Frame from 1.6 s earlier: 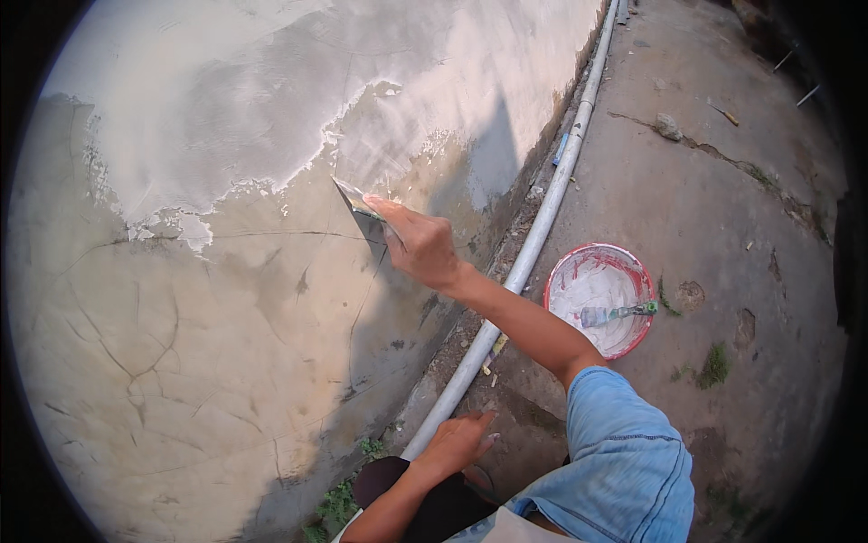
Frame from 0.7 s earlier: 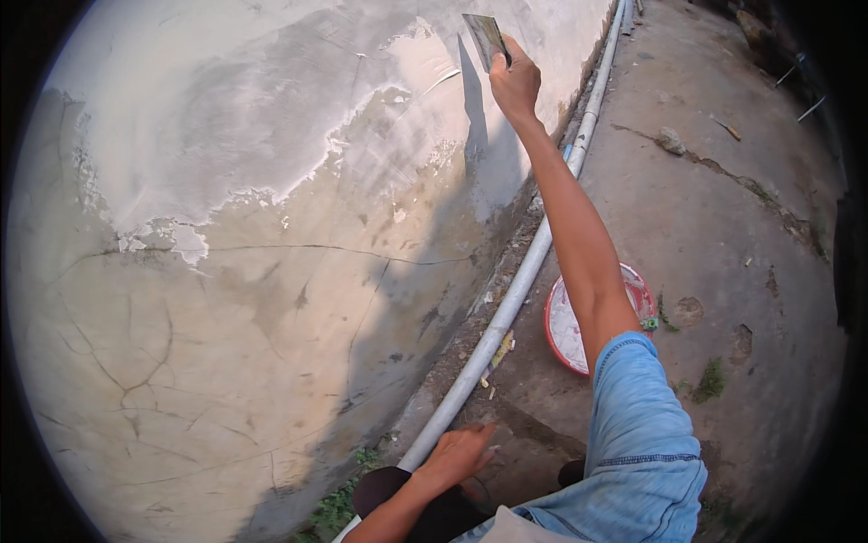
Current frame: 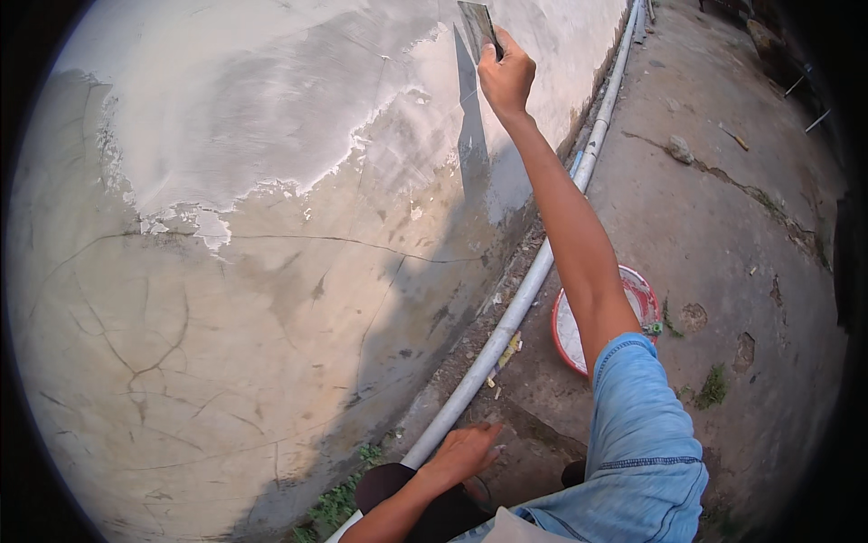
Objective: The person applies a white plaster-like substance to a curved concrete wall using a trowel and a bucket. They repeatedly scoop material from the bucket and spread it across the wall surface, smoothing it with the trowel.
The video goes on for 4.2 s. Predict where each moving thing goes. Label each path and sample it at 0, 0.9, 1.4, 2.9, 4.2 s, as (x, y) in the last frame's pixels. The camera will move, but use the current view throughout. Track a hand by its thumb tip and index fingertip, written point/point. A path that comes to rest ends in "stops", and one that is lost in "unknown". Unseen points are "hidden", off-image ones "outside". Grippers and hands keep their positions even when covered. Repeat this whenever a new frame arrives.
wide rectangular metal scraper: (479, 27) (448, 40) (423, 61) (490, 123) (391, 239)
left hand: (502, 450)/(499, 426) (501, 451)/(497, 428) (500, 456)/(495, 432) (497, 465)/(494, 440) (512, 462)/(512, 438)
right hand: (482, 49)/(481, 28) (447, 64)/(447, 34) (436, 106)/(427, 72) (495, 144)/(497, 124) (400, 268)/(384, 242)

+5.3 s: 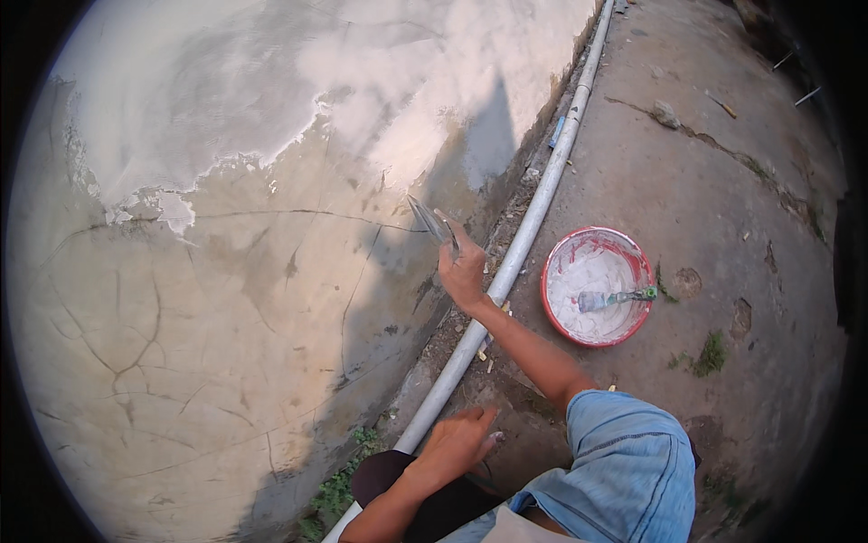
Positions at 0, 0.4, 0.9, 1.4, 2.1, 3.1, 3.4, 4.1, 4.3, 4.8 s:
wide rectangular metal scraper: (431, 223) (431, 149) (481, 85) (362, 190) (475, 145) (457, 140) (481, 170) (442, 195) (466, 107) (411, 129)
right hand: (446, 240)/(441, 207) (426, 181)/(424, 142) (481, 106)/(482, 83) (407, 207)/(388, 179) (480, 169)/(480, 139) (453, 170)/(454, 134) (485, 184)/(481, 151) (452, 216)/(443, 182) (465, 131)/(471, 97) (423, 152)/(412, 120)

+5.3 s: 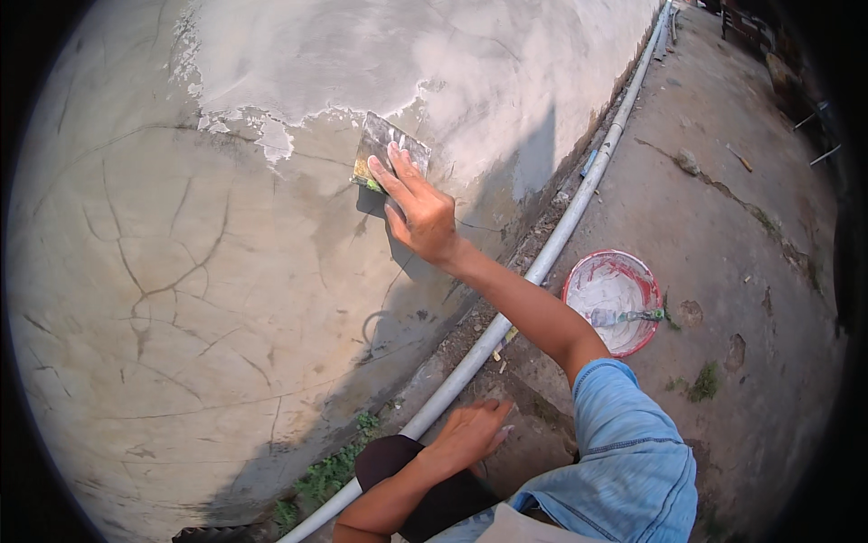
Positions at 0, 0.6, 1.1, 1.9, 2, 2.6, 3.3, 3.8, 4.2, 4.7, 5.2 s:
wide rectangular metal scraper: (391, 155) (347, 252) (517, 287) (507, 333) (502, 330) (553, 323) (568, 319) (577, 319) (587, 311) (585, 312) (579, 310)
putty knife with green-blue handle: (627, 316) (627, 316) (627, 316) (627, 316) (627, 316) (624, 316) (642, 302) (645, 304) (629, 304) (635, 295) (626, 306)
left hand: (510, 431)/(509, 405) (504, 432)/(503, 415) (517, 402)/(512, 384) (502, 350)/(509, 347) (493, 346)/(502, 342) (547, 339)/(558, 334) (560, 333)/(572, 319) (568, 329)/(579, 316) (578, 320)/(590, 308) (576, 321)/(589, 311) (572, 321)/(581, 307)
right hand: (401, 188)/(387, 147) (362, 279)/(331, 261) (526, 283)/(517, 275) (561, 361)/(560, 359) (572, 359)/(572, 351) (632, 318)/(630, 315) (654, 314)/(651, 297) (652, 310)/(653, 307) (635, 314)/(637, 309) (637, 309)/(641, 299) (629, 317)/(632, 309)

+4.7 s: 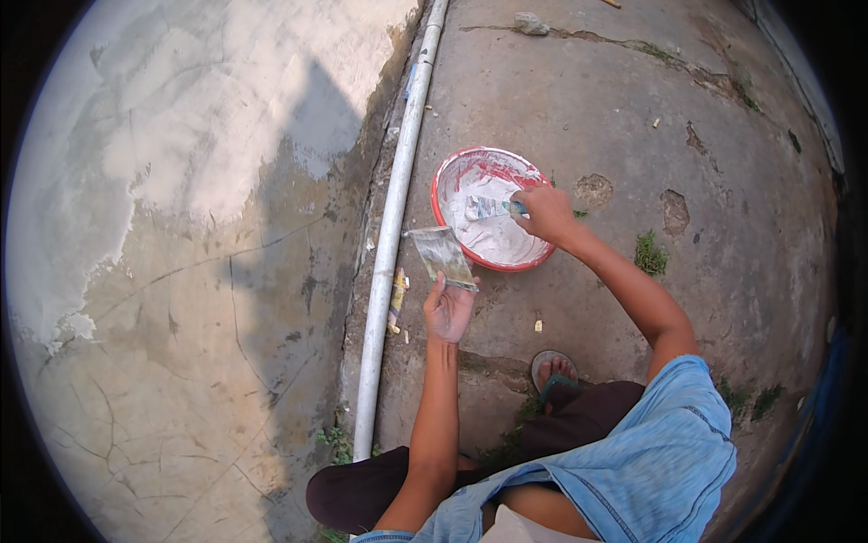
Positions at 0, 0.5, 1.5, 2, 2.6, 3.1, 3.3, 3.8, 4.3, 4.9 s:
wide rectangular metal scraper: (442, 258) (438, 257) (419, 291) (284, 290) (377, 266) (421, 250) (427, 246) (415, 239) (423, 235) (421, 242)
putty knife with green-blue handle: (503, 206) (496, 225) (499, 204) (391, 211) (358, 258) (427, 228) (437, 221) (476, 222) (518, 196) (509, 251)
left hand: (435, 274)/(448, 254) (433, 274)/(441, 251) (411, 301)/(409, 290) (273, 298)/(280, 288) (356, 271)/(371, 268) (403, 235)/(416, 235) (409, 230)/(419, 229) (400, 231)/(411, 230) (406, 233)/(417, 232) (407, 238)/(418, 235)
right hand: (517, 218)/(518, 204) (509, 233)/(513, 220) (521, 208)/(521, 201) (433, 201)/(428, 201) (421, 247)/(424, 224) (465, 227)/(465, 208) (475, 224)/(475, 204) (510, 227)/(508, 211) (543, 200)/(536, 205) (530, 238)/(548, 255)

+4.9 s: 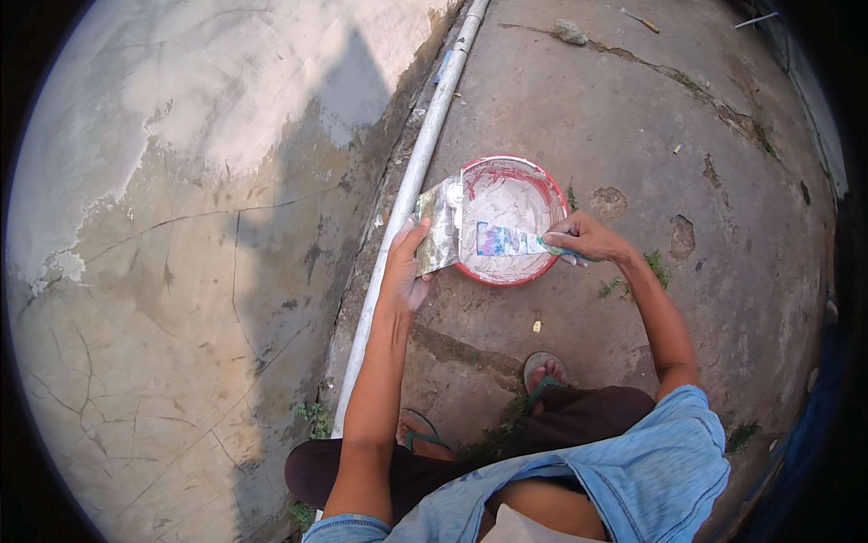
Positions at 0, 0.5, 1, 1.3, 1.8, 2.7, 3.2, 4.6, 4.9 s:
wide rectangular metal scraper: (439, 224) (442, 223) (436, 245) (444, 246) (432, 250) (419, 252) (385, 240) (324, 365) (315, 379)
putty knife with green-blue handle: (532, 244) (545, 238) (545, 220) (549, 221) (556, 216) (515, 229) (493, 182) (187, 153) (222, 184)
left hand: (426, 217)/(437, 216) (426, 227)/(420, 214) (420, 252)/(424, 244) (430, 255)/(435, 248) (417, 258)/(422, 252) (406, 263)/(418, 244) (369, 246)/(376, 236) (300, 377)/(310, 359) (292, 387)/(300, 371)
right hand: (547, 237)/(561, 256) (560, 242)/(561, 228) (558, 226)/(557, 215) (559, 225)/(559, 216) (570, 220)/(565, 209) (535, 237)/(530, 222) (520, 195)/(516, 187) (234, 141)/(206, 129) (265, 197)/(239, 177)

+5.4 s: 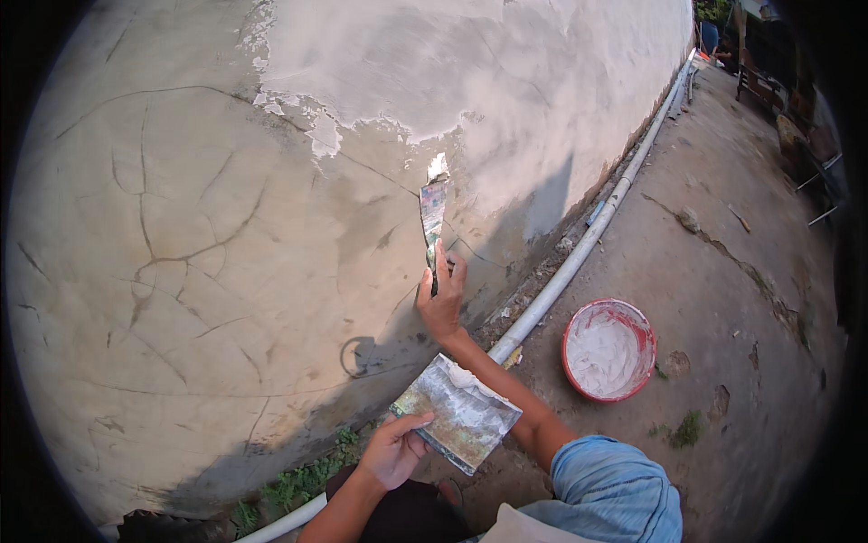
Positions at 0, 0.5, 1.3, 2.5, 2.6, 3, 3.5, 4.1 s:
wide rectangular metal scraper: (456, 413) (468, 400) (465, 333) (556, 250) (550, 247) (559, 264) (520, 269) (499, 252)
putty knife with green-blue handle: (433, 239) (455, 285) (633, 371) stops
left hand: (421, 416)/(435, 401) (436, 404)/(447, 385) (461, 351)/(456, 342) (448, 350)/(444, 339) (439, 354)/(434, 346) (458, 358)/(455, 351) (474, 354)/(471, 348) (473, 358)/(469, 354)
right hand: (429, 273)/(440, 242) (478, 321)/(466, 287) (531, 402)/(525, 356) (552, 260)/(559, 252) (545, 258)/(554, 246) (551, 276)/(555, 263) (521, 281)/(525, 268) (495, 276)/(505, 249)

